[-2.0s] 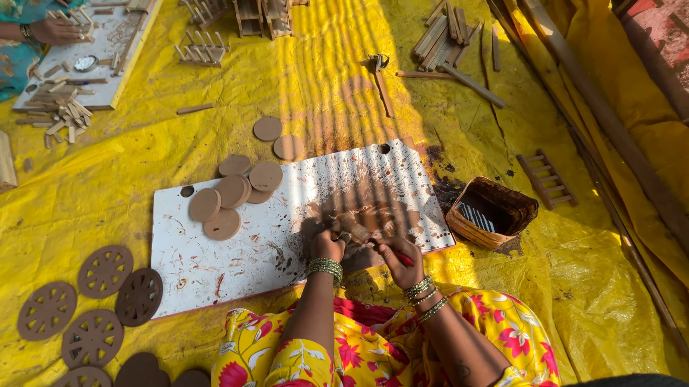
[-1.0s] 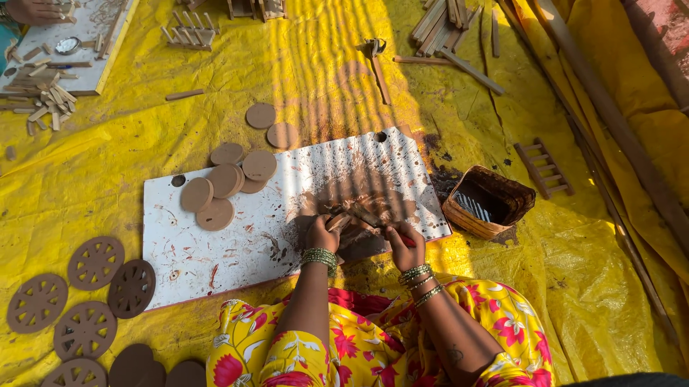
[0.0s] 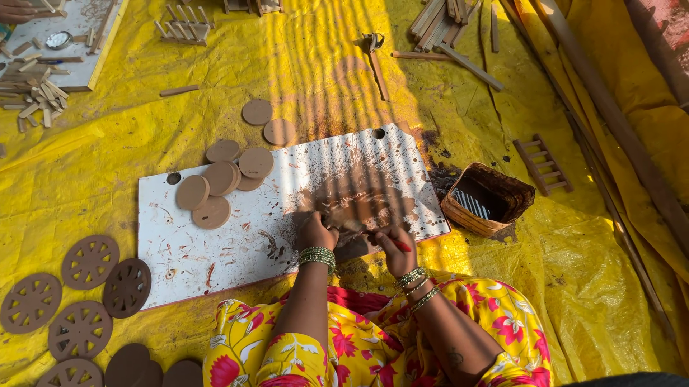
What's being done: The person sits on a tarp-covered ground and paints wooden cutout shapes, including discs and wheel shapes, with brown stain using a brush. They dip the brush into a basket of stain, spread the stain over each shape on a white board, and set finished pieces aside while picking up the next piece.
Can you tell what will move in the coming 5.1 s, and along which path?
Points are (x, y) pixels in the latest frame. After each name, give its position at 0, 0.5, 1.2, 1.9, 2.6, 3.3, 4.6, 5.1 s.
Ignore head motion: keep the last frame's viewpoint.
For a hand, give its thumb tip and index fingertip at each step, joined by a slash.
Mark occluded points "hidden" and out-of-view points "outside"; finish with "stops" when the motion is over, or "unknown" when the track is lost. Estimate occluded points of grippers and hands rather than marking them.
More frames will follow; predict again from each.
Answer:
red-handled paintbrush: (377, 233) (368, 235) (366, 234) (362, 238) (375, 232) (382, 223) (368, 230) (376, 221)
small plain wooden disc: (329, 218) (328, 218) (322, 219) (321, 221) (328, 217) (326, 222) (320, 207) (323, 188)
left hand: (333, 228)/(320, 212) (332, 224)/(315, 206) (324, 232)/(310, 215) (324, 230)/(308, 212) (330, 221)/(315, 205) (325, 229)/(312, 214) (308, 210)/(305, 205) (322, 197)/(304, 181)
right hand: (380, 232)/(377, 237) (376, 233)/(373, 234) (374, 231)/(370, 232) (367, 237)/(363, 239) (381, 224)/(377, 228) (384, 221)/(375, 223) (373, 229)/(370, 231) (373, 227)/(373, 217)

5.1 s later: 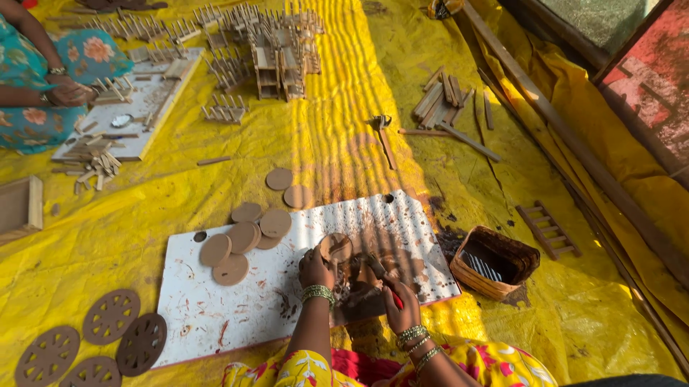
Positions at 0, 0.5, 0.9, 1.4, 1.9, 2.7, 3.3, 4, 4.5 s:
red-handled paintbrush: (388, 283) (375, 305) (418, 282) (442, 291) (438, 283) (407, 288) (395, 284) (370, 307) (373, 294)
small plain wooden disc: (336, 248) (332, 254) (321, 262) (315, 277) (326, 277) (305, 290) (337, 286) (339, 295) (341, 289)
left hand: (335, 257)/(318, 242) (346, 263)/(319, 239) (318, 244)/(313, 250) (294, 267)/(320, 269) (311, 273)/(329, 269) (301, 283)/(307, 288) (352, 305)/(312, 272) (328, 277)/(321, 284) (324, 288)/(323, 279)
right hand: (385, 288)/(384, 279) (376, 309)/(374, 302) (421, 274)/(416, 272) (460, 289)/(447, 278) (467, 284)/(450, 277) (427, 279)/(411, 282) (395, 288)/(392, 283) (376, 308)/(373, 303) (377, 303)/(370, 297)

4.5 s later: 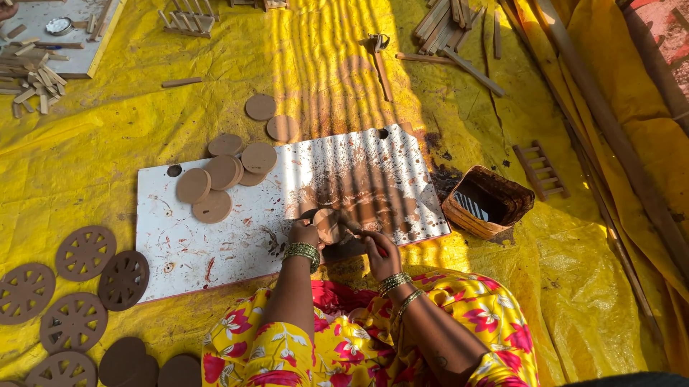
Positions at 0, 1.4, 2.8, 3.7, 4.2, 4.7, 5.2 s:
red-handled paintbrush: (362, 231) (350, 243) (368, 241) (357, 228) (356, 228) (357, 225) (341, 241)
left hand: (311, 225)/(310, 216) (310, 212)/(309, 211) (312, 213)/(308, 208) (310, 213)/(305, 208) (310, 211)/(303, 206) (309, 212)/(305, 205) (308, 205)/(310, 205)
right hand: (365, 240)/(358, 235) (357, 239)/(353, 234) (375, 237)/(369, 237) (360, 233)/(360, 230) (358, 235)/(358, 232) (362, 229)/(359, 224) (346, 250)/(347, 245)

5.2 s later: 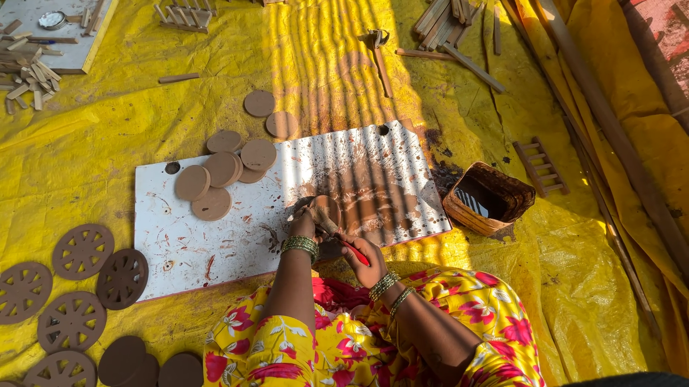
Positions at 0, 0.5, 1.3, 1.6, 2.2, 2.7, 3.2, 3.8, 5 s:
red-handled paintbrush: (341, 239) (363, 227) (359, 239) (347, 248) (359, 225) (385, 214) (369, 219) (355, 227) (360, 221)
left hand: (307, 202)/(310, 202) (305, 217)/(302, 206) (309, 212)/(302, 207) (307, 212)/(300, 208) (309, 211)/(302, 202) (311, 208)/(313, 193) (310, 203)/(306, 203) (303, 196)/(310, 208) (314, 209)/(305, 211)
right hand: (346, 247)/(348, 242) (367, 236)/(362, 229) (366, 249)/(361, 239) (353, 255)/(346, 244) (366, 237)/(362, 224) (380, 221)/(383, 210) (368, 230)/(369, 221) (353, 236)/(352, 231) (368, 222)/(361, 222)

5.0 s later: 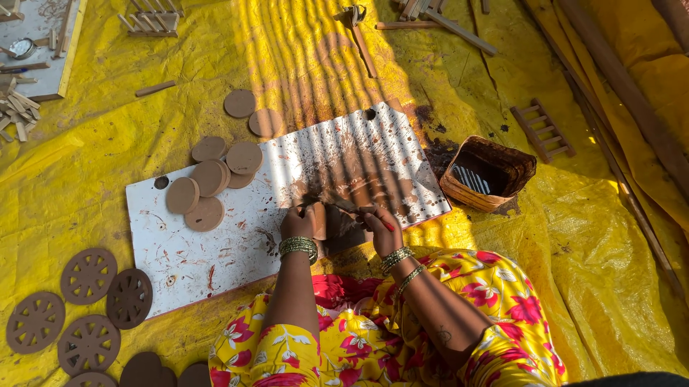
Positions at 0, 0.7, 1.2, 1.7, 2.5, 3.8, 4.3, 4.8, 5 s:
red-handled paintbrush: (358, 211) (359, 227) (368, 214) (357, 215) (363, 217) (354, 231) (376, 210) (368, 208) (361, 224)
left hand: (311, 204)/(303, 207) (306, 208)/(303, 210) (305, 204)/(303, 208) (312, 210)/(306, 209) (308, 205)/(299, 204) (307, 210)/(299, 207) (307, 209)/(299, 204) (299, 192)/(305, 203) (299, 190)/(307, 202)
right hand: (367, 211)/(360, 212) (366, 226)/(363, 228) (369, 221)/(365, 216) (364, 223)/(359, 215) (370, 223)/(366, 219) (362, 232)/(357, 230) (377, 216)/(374, 211) (374, 214)/(368, 208) (368, 225)/(363, 223)

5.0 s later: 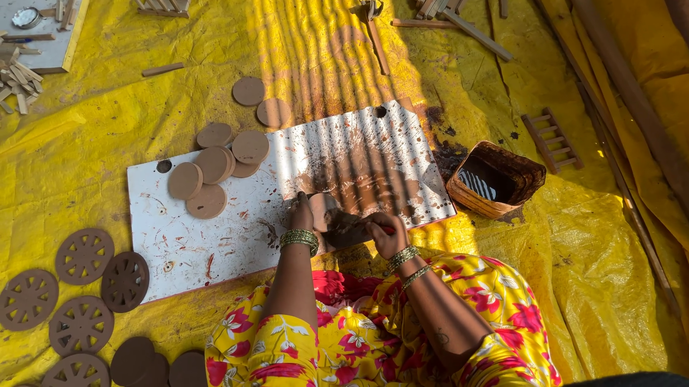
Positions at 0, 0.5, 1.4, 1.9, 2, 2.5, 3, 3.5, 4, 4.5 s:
red-handled paintbrush: (363, 221) (362, 208) (369, 201) (352, 222) (358, 213) (355, 235) (365, 214) (350, 231) (359, 218) (357, 219)
small plain wooden disc: (324, 212) (327, 212) (334, 210) (324, 211) (326, 214) (329, 207) (333, 209) (316, 198) (317, 202) (308, 185)
left hand: (302, 184)/(309, 196) (300, 181)/(314, 197) (303, 184)/(318, 194) (313, 189)/(324, 205) (313, 191)/(324, 202) (315, 196)/(313, 194) (318, 194)/(316, 193) (302, 193)/(301, 184) (302, 197)/(301, 193) (297, 187)/(291, 183)
right hand: (371, 224)/(365, 221) (364, 217)/(361, 210) (367, 208)/(364, 204) (357, 224)/(355, 217) (359, 225)/(357, 218) (363, 234)/(359, 229) (366, 218)/(361, 213) (360, 230)/(356, 223) (361, 222)/(355, 215) (362, 222)/(357, 213)

